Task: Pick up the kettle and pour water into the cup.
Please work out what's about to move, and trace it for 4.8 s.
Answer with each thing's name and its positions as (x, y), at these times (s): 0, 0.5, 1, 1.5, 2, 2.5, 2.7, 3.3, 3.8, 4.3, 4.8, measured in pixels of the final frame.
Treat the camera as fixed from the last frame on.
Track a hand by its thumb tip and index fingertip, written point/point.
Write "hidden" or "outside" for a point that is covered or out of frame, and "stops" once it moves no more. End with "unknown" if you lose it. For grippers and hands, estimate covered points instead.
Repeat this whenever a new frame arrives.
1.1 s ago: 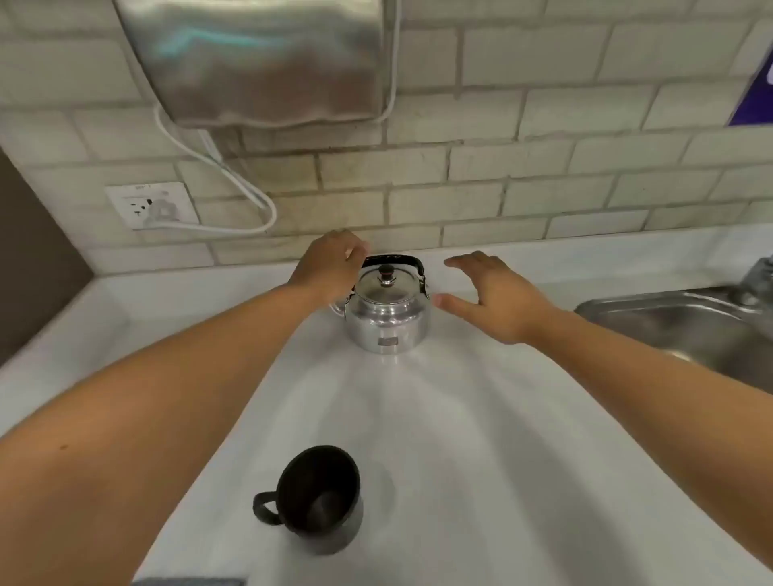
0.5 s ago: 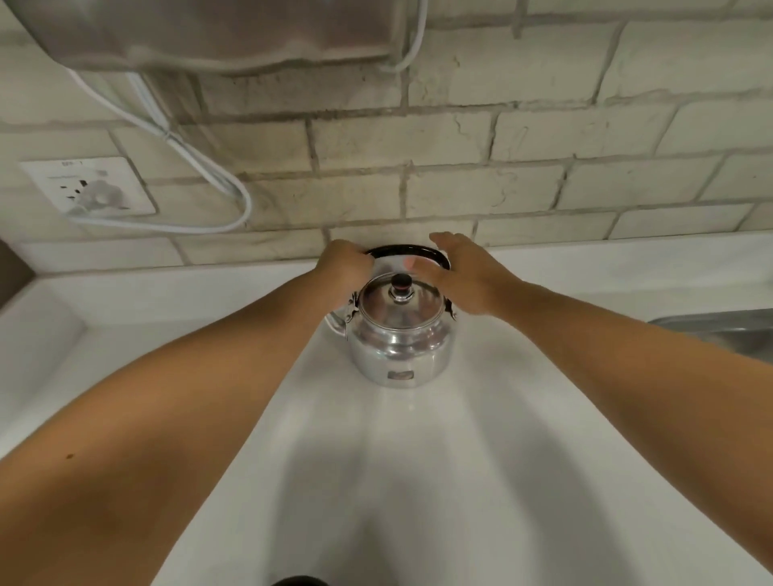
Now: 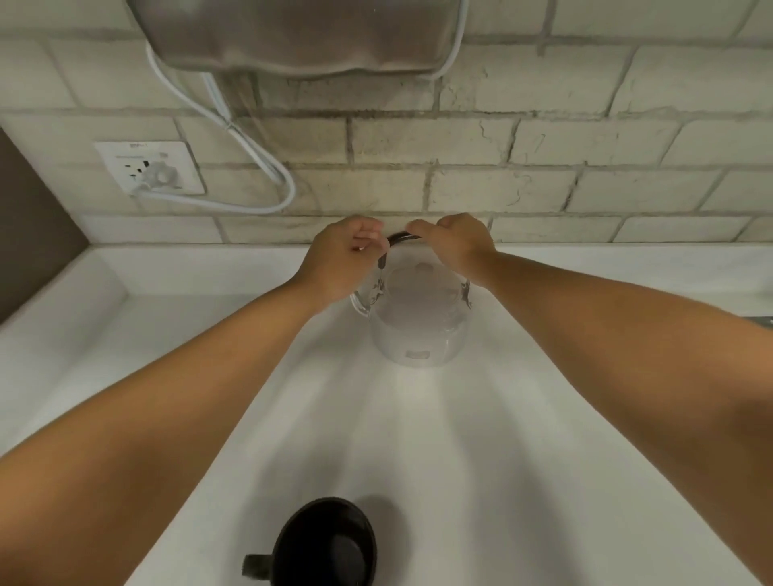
silver kettle with black handle: (418, 308) (496, 370) outside outside outside outside outside outside outside outside (511, 541)
left hand: (384, 242)/(384, 228) (301, 352)/(319, 364) (248, 508)/(269, 571) (265, 525)/(256, 569) (269, 521)/(255, 559) (271, 519)/(258, 558) (272, 520)/(255, 559) (271, 523)/(248, 564) (270, 530)/(251, 575) (266, 532)/(256, 579) (270, 495)/(279, 560)
right hand: (408, 224)/(444, 243) (505, 206)/(559, 245) (528, 379)/(617, 435) (464, 416)/(545, 472) (420, 421)/(491, 454) (386, 412)/(474, 450) (379, 413)/(468, 452) (365, 414)/(459, 451) (365, 414)/(461, 455) (412, 405)/(487, 440) (504, 347)/(596, 400)

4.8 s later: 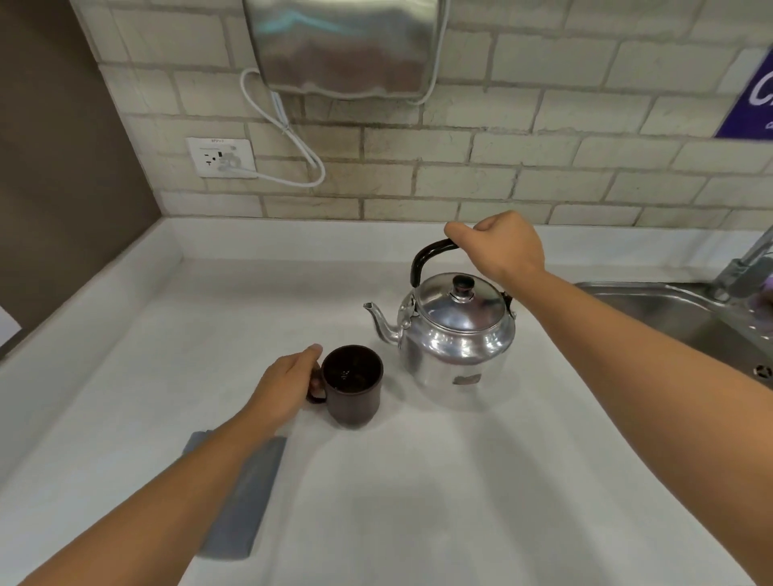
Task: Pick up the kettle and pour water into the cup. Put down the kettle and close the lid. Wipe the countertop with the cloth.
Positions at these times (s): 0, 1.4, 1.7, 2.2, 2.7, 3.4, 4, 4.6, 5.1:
silver kettle with black handle: (457, 335) (407, 269) stops
gray folded cloth: (230, 493) (230, 493) (230, 493) (230, 493) (230, 493) (218, 481) (247, 384) (354, 498) (415, 432)
left hand: (316, 344)/(321, 385) (412, 213)/(413, 211) (408, 211)/(409, 207) (390, 220)/(397, 220) (395, 220)/(395, 214) (245, 467)/(242, 450) (276, 395)/(269, 364) (389, 545)/(388, 482) (453, 457)/(440, 412)
right hand: (452, 231)/(492, 247) (409, 246)/(411, 242) (408, 243)/(408, 240) (405, 248)/(410, 247) (404, 260)/(406, 243) (405, 451)/(409, 411) (393, 480)/(407, 433) (464, 474)/(475, 433) (469, 480)/(477, 437)

